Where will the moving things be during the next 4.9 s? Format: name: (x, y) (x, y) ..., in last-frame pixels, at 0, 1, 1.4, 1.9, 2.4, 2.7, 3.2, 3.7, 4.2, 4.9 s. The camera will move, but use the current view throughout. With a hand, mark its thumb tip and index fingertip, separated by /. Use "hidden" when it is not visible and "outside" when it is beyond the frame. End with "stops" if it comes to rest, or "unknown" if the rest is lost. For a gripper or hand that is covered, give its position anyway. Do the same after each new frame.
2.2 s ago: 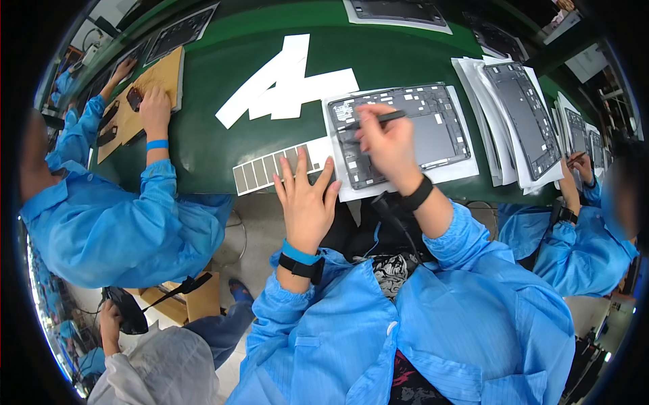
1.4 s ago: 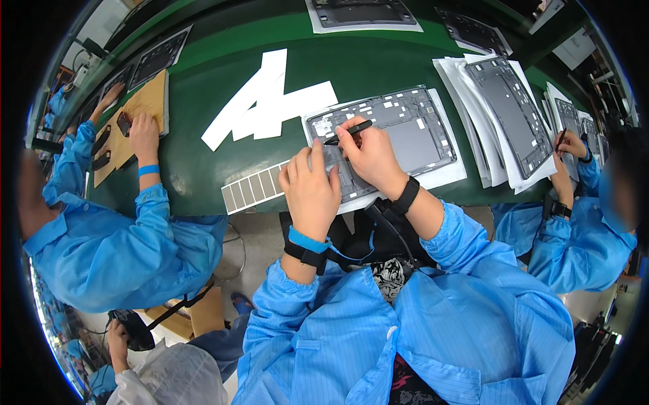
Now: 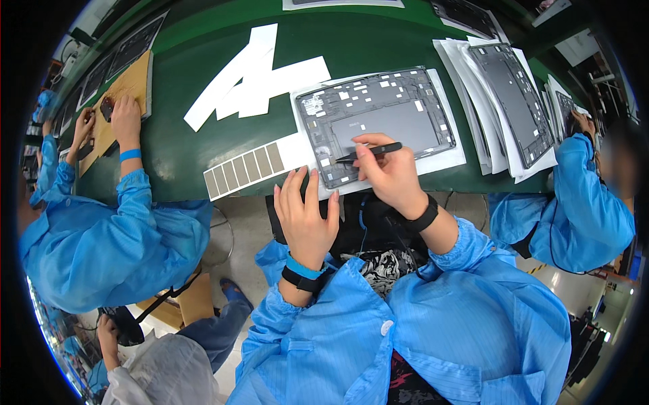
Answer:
black tweezers: (370, 152) (373, 155) (300, 119) (329, 104) (469, 118) (463, 115) (480, 121) (441, 136) (447, 146) (458, 160)
gray tablet housing with white liner sheet: (376, 126) (376, 126) (376, 126) (376, 126) (376, 126) (376, 126) (376, 126) (372, 123) (177, 1) (184, 24)
left hand: (332, 195)/(316, 170) (342, 187)/(325, 158) (322, 186)/(301, 157) (325, 185)/(300, 158) (437, 161)/(433, 135) (433, 156)/(429, 128) (444, 159)/(435, 124) (306, 151)/(295, 156) (120, 29)/(122, 32) (177, 14)/(175, 22)
right hand: (358, 149)/(354, 143) (354, 146)/(357, 147) (291, 120)/(295, 124) (314, 105)/(311, 100) (465, 115)/(475, 100) (460, 114)/(468, 98) (474, 116)/(473, 115) (442, 139)/(446, 133) (439, 142)/(446, 145) (446, 151)/(452, 156)

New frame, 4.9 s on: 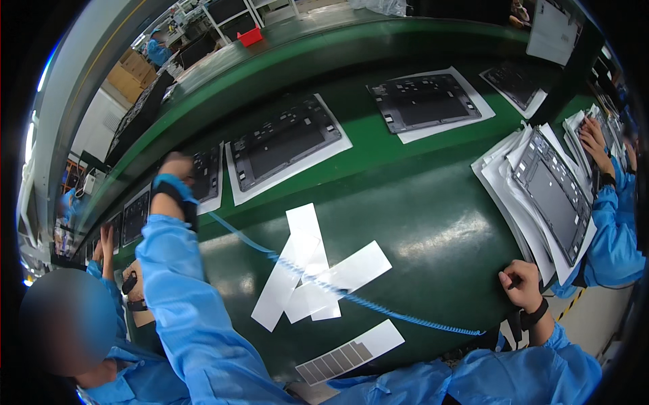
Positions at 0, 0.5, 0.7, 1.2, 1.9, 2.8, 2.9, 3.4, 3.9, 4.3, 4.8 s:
black tweezers: (513, 280) (503, 272) (488, 268) (513, 263) (378, 320) (406, 293) (404, 290) (403, 289) (405, 288) (383, 326) (410, 318)
gray tablet housing with white liner sheet: (284, 144) (263, 131) (311, 143) (436, 289) stops
left hand: (189, 163)/(190, 173) (198, 150)/(196, 153) (198, 187)/(213, 190) (385, 331)/(370, 323) (390, 352)/(375, 339) (391, 342)/(375, 336) (388, 337)/(374, 334) (385, 324)/(371, 311) (383, 324)/(372, 306) (379, 356)/(360, 342) (386, 355)/(368, 340)
right hand: (502, 276)/(507, 278) (492, 271)/(495, 269) (486, 254)/(462, 249) (504, 264)/(510, 266) (363, 323)/(372, 324) (397, 293)/(396, 292) (392, 293)/(393, 291) (392, 291)/(393, 291) (391, 292)/(393, 292) (373, 331)/(378, 327) (399, 320)/(395, 317)

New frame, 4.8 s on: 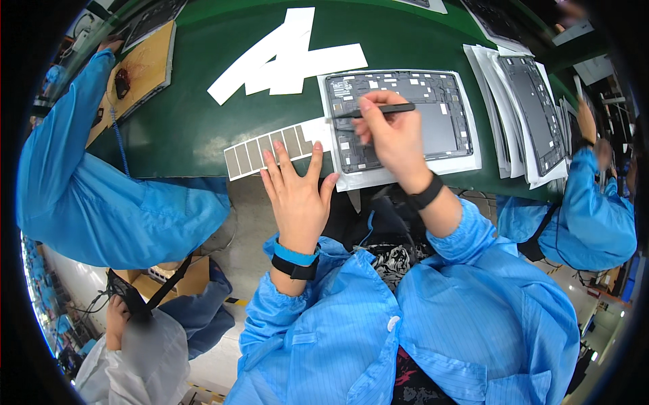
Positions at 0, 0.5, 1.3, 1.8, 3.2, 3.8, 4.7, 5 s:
black tweezers: (375, 110) (378, 132) (378, 136) (377, 124) (330, 125) (458, 109) (483, 132) (483, 135)
left hand: (332, 174)/(318, 144) (341, 172)/(331, 148) (343, 172)/(334, 147) (353, 171)/(332, 145) (343, 176)/(315, 144) (354, 166)/(325, 143) (449, 162)/(447, 132) (463, 169)/(456, 133)
right hand: (363, 104)/(359, 107) (364, 130)/(366, 132) (365, 132)/(366, 135) (371, 112)/(371, 122) (316, 123)/(324, 126) (448, 98)/(449, 95) (477, 126)/(476, 128) (477, 127)/(477, 131)

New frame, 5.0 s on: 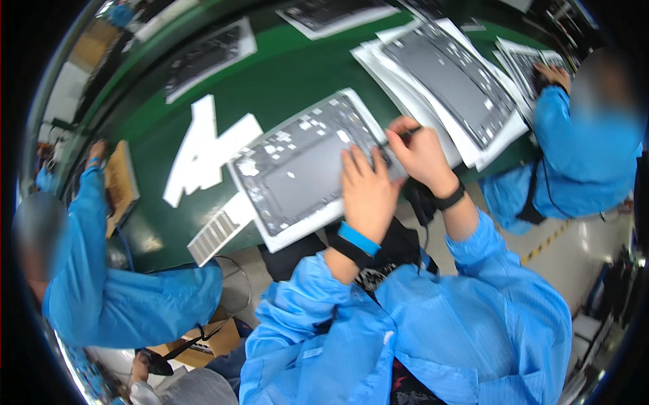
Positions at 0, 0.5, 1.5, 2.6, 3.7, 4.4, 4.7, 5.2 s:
black tweezers: (402, 137) (395, 149) (396, 159) (385, 153) (386, 155) (255, 201) (261, 183) (276, 154)
gray tablet housing with white liner sheet: (309, 162) (310, 161) (134, 114) hidden hidden hidden hidden hidden
gray tablet housing with white liner sheet: (206, 57) (206, 57) (206, 57) (173, 56) (305, 165) stops
left hand: (398, 179)/(374, 149) (261, 206)/(249, 213) (100, 129)/(101, 127) (128, 75)/(135, 72) (272, 228)/(255, 211) (281, 226)/(264, 211) (285, 225)/(263, 210) (268, 199)/(250, 191)
right hand: (391, 133)/(394, 136) (390, 150)/(385, 138) (391, 159)/(383, 153) (377, 154)/(371, 144) (370, 153)/(358, 142) (248, 208)/(254, 206) (250, 188)/(245, 180) (266, 158)/(264, 156)

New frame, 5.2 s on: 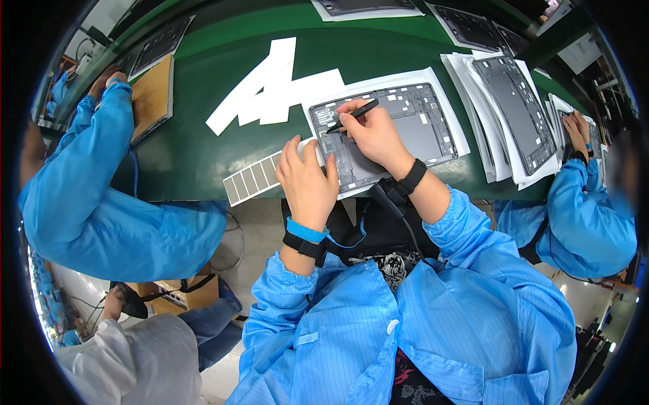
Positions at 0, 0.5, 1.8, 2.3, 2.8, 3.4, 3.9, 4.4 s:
black tweezers: (353, 115) (350, 115) (372, 104) (307, 130) (361, 147) (358, 154) (357, 155) (305, 140)
left hand: (329, 156)/(313, 143) (330, 157)/(313, 140) (324, 165)/(297, 137) unknown
right hand: (343, 115)/(338, 114) (340, 118)/(338, 118) (360, 97)/(357, 104) (298, 135)/(301, 135) (350, 148)/(346, 146) (347, 156)/(345, 155) (345, 157)/(345, 157) (295, 144)/(298, 143)

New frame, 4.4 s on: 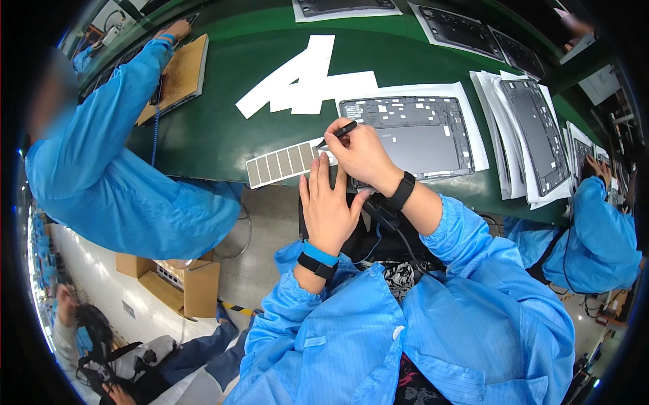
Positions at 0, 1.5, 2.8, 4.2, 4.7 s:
black tweezers: (337, 135) (483, 147) (470, 159) (477, 169) (481, 187)
gray tablet housing with white liner sheet: (407, 138) (407, 138) (407, 135) (214, 20) (213, 13)
left hand: (364, 190)/(342, 162) (453, 176)/(454, 149) (331, 137)/(322, 144) (195, 24)/(194, 31) outside/(217, 7)
right hand: (326, 137)/(328, 137) (475, 146)/(474, 147) (466, 162)/(468, 147) (473, 170)/(473, 158) (477, 190)/(475, 173)

